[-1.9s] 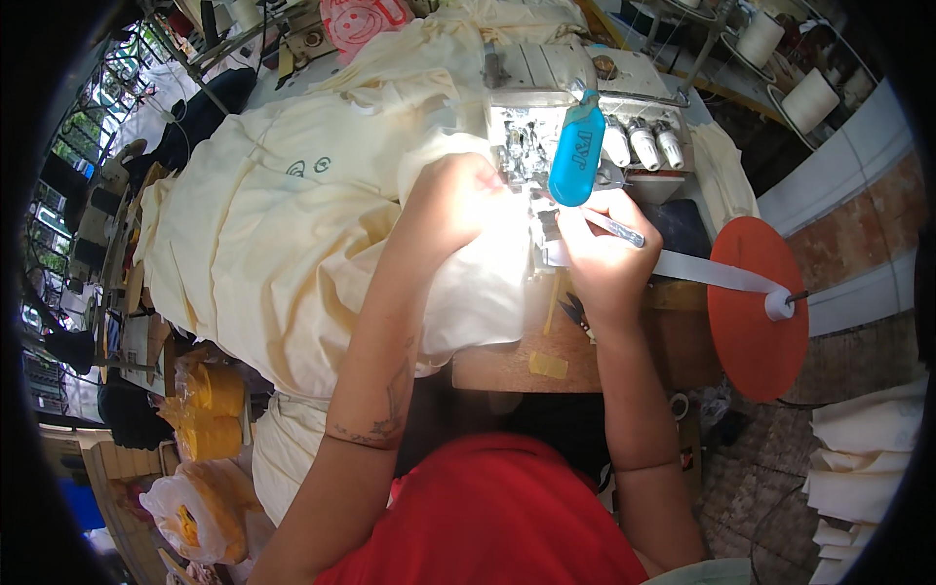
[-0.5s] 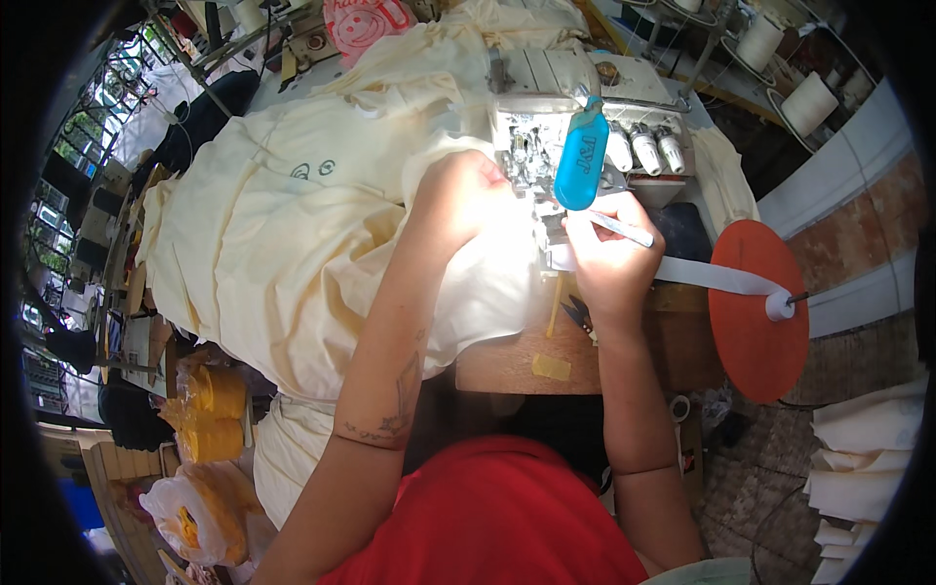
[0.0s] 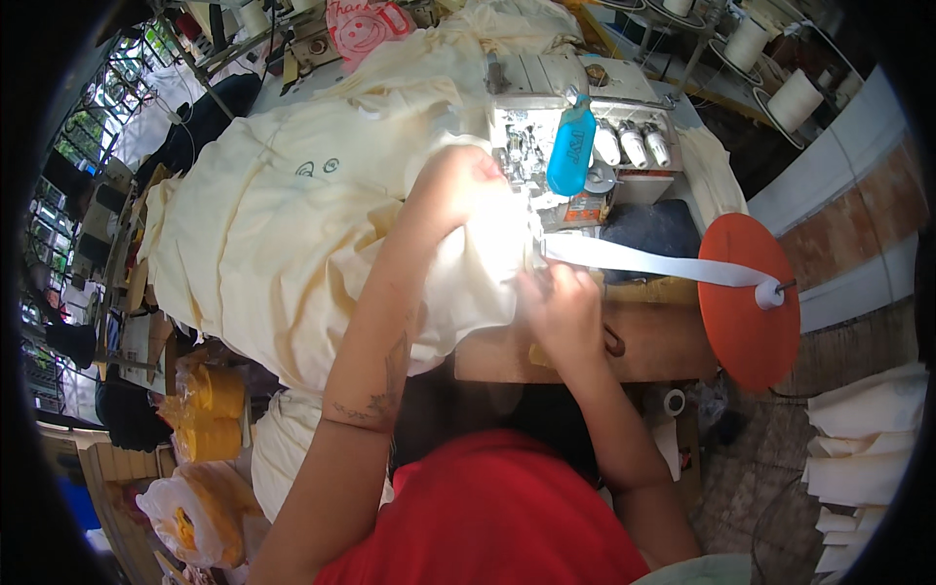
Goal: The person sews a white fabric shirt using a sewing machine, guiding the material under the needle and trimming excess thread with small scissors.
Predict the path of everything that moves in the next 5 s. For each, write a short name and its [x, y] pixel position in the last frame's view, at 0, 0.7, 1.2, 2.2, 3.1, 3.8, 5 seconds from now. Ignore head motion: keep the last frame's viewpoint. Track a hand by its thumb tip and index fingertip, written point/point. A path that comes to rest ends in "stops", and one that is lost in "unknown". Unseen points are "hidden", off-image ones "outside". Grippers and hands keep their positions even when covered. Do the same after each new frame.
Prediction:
metal tweezers: [603, 241] [590, 263] [575, 265] [584, 277] hidden hidden hidden
small thread snips: [611, 341] [611, 341] [611, 341] [611, 341] [611, 341] [585, 333] [460, 324]
cream shirt with green lettering: [366, 241] [372, 243] [368, 245] [364, 243] [356, 235] [341, 238] [355, 271]
left hand: [498, 188]/[493, 182] [489, 227]/[492, 210] [517, 274]/[523, 250] [508, 223]/[513, 208] [493, 199]/[497, 194] [464, 170]/[472, 143] [392, 323]/[393, 333]
right hand: [536, 278]/[543, 275] [531, 255]/[542, 242] [525, 272]/[525, 262] [522, 276]/[522, 274] [520, 288]/[533, 232] [588, 330]/[591, 325] [470, 327]/[486, 330]

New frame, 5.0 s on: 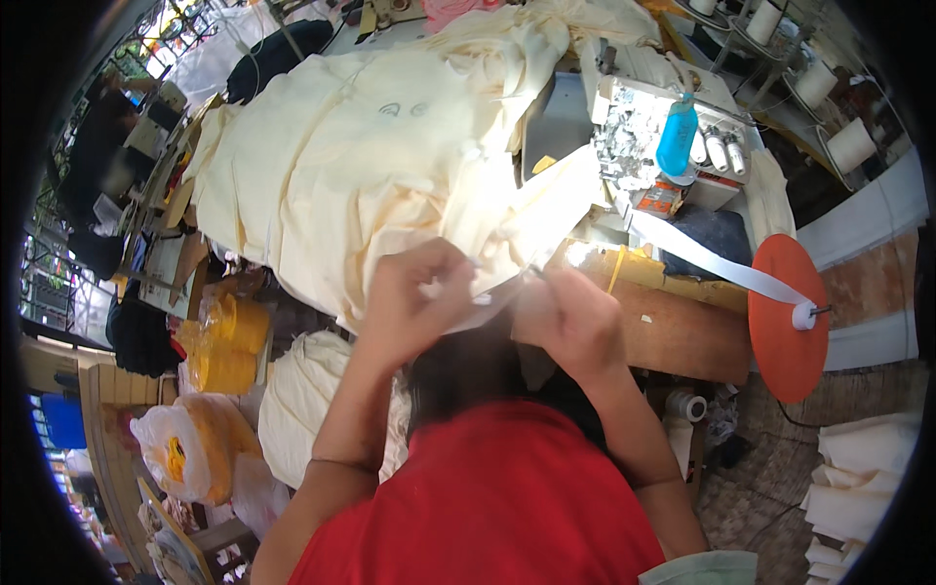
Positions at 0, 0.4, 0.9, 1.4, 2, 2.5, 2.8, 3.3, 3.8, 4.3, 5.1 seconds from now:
metal tweezers: hidden hidden hidden [528, 276] [670, 369] [682, 387] [683, 391] [563, 468] [657, 386] [636, 398] [579, 387]
small thread snips: [541, 275] [645, 282] [656, 316] stops
cream shirt with green lettering: [431, 212] [454, 215] [444, 215] [416, 254] [470, 220] [454, 221] [454, 217] [500, 360] [446, 49] [516, 46] [516, 46]
cream printed shirt front panel: hidden hidden hidden hidden hidden hidden hidden [323, 269] [323, 269] [323, 269] [309, 202]
left hand: [461, 269]/[459, 281] [426, 151]/[420, 134] [474, 136]/[475, 145] [453, 229]/[458, 210] [306, 108]/[310, 111] [288, 130]/[288, 123] [275, 139]/[270, 126] [499, 500]/[505, 442] outside [515, 78]/[513, 59] [363, 194]/[362, 200]
right hand: [535, 287]/[550, 292] [635, 282]/[647, 267] [537, 203]/[515, 210] [531, 217]/[515, 223] [634, 367]/[636, 375] [642, 394]/[644, 375] [662, 383]/[656, 380] [508, 481]/[481, 457] [631, 379]/[616, 377] [614, 393]/[602, 394] [553, 381]/[547, 379]

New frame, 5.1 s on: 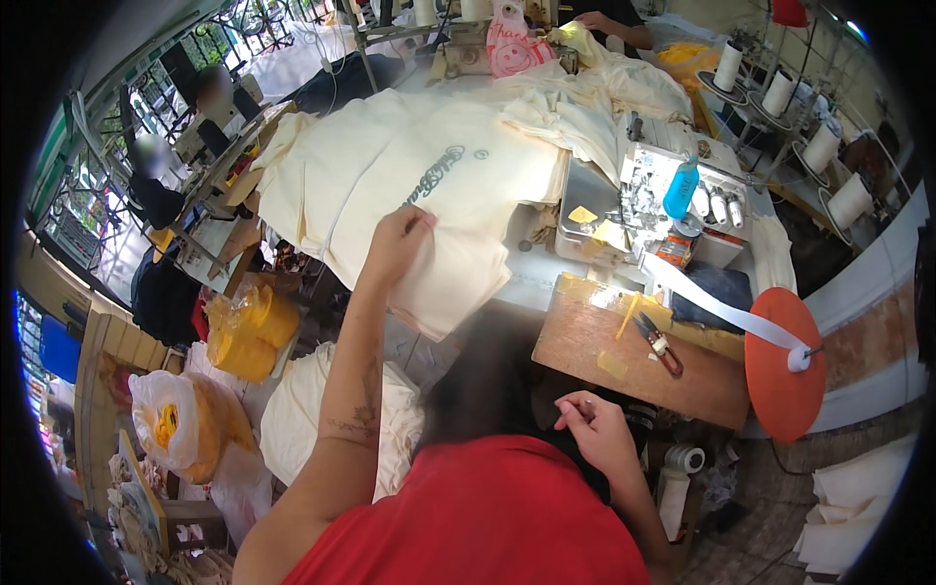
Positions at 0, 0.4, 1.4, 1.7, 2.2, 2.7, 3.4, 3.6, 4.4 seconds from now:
metal tweezers: [588, 415] [565, 412] [530, 287] [516, 241] [465, 240] [735, 239] [787, 219] [681, 342] [635, 331]
cream printed shirt front panel: [417, 190] [402, 185] [392, 195] [398, 230] [428, 256] [530, 202] [589, 220] [613, 277] [501, 243]
left hand: [428, 214]/[425, 221] [429, 219]/[414, 223] [381, 246]/[388, 258] [374, 362]/[384, 354] [494, 163]/[489, 165] [739, 42]/[744, 37] [762, 36]/[752, 35] [601, 136]/[597, 129] [607, 219]/[610, 211]
right hand: [565, 405]/[560, 406] [542, 407]/[538, 409] [496, 277]/[478, 285] [475, 226]/[478, 232] [442, 240]/[462, 246] [715, 181]/[701, 187] [770, 182]/[767, 177] [664, 304]/[662, 295] [603, 316]/[597, 324]

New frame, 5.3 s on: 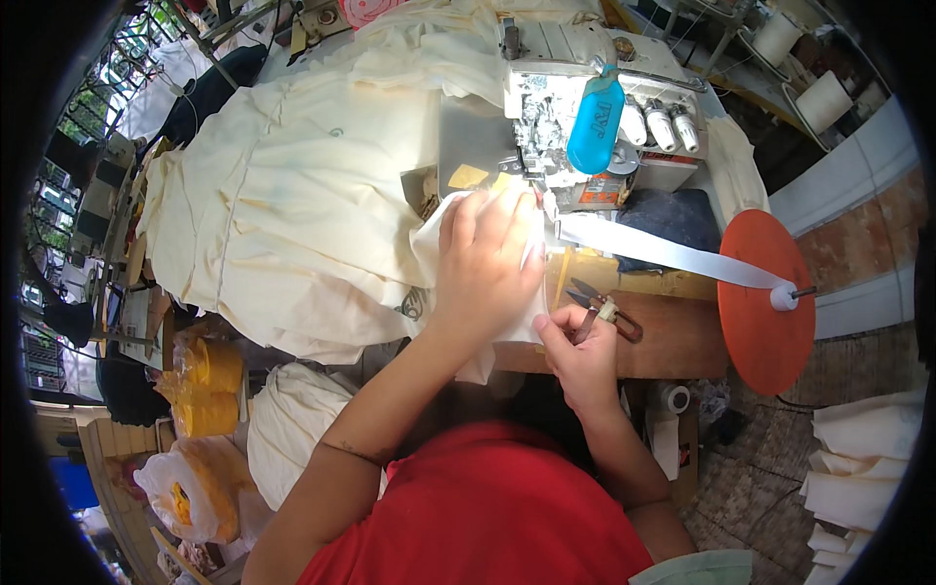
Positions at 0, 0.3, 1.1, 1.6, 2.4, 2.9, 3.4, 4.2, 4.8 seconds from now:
metal tweezers: [586, 323] [587, 306] [586, 322] [580, 311] [624, 410] [509, 405] [399, 391] hidden hidden
cream printed shirt front panel: [380, 263] [381, 264] [375, 266] [373, 265] [401, 277] [401, 277] [401, 277] [401, 277] hidden
plain cream shirt back panel: [292, 427] [292, 427] [292, 427] [292, 427] [313, 458] [295, 473] [284, 474] [257, 396] [259, 303]
left hand: [532, 251]/[528, 201] [527, 232]/[520, 174] [524, 239]/[526, 188] [519, 229]/[523, 170] [352, 396]/[336, 395] [337, 394]/[342, 404] [311, 397]/[324, 389] [185, 327]/[166, 313] [566, 329]/[533, 287]
right hand: [536, 321]/[536, 333] [544, 295]/[541, 301] [541, 316]/[540, 328] [540, 300]/[536, 310] [679, 365]/[620, 374] [477, 398]/[469, 411] [375, 417]/[376, 396] [471, 381]/[473, 347] [588, 317]/[612, 284]

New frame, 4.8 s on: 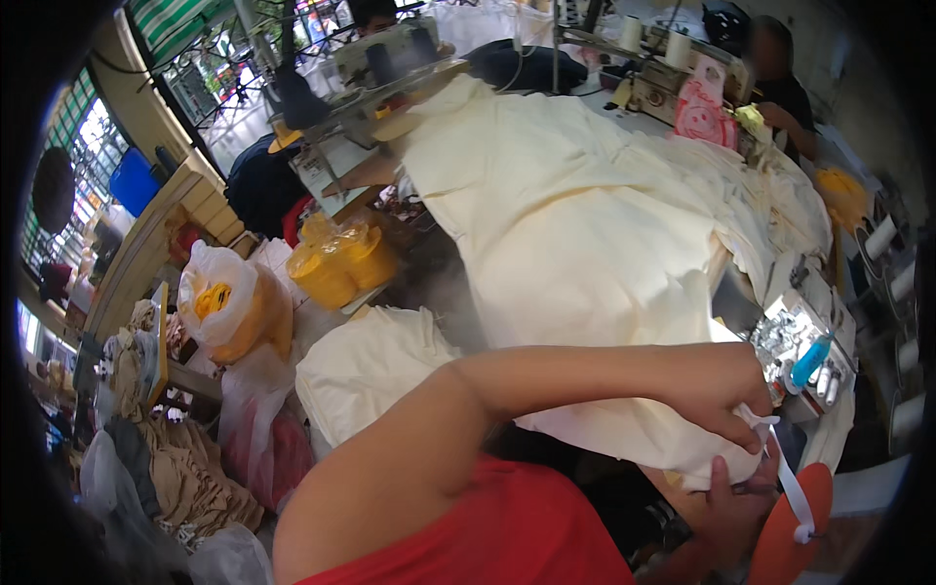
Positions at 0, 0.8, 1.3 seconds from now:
metal tweezers: hidden [776, 431] [774, 410]
plain cream shirt back panel: [592, 292] [668, 310] [657, 302]
left hand: [745, 449]/[735, 418] [737, 351]/[743, 342] [720, 351]/[727, 343]
right hand: [724, 458]/[747, 448] [798, 437]/[783, 435] [763, 383]/[767, 379]

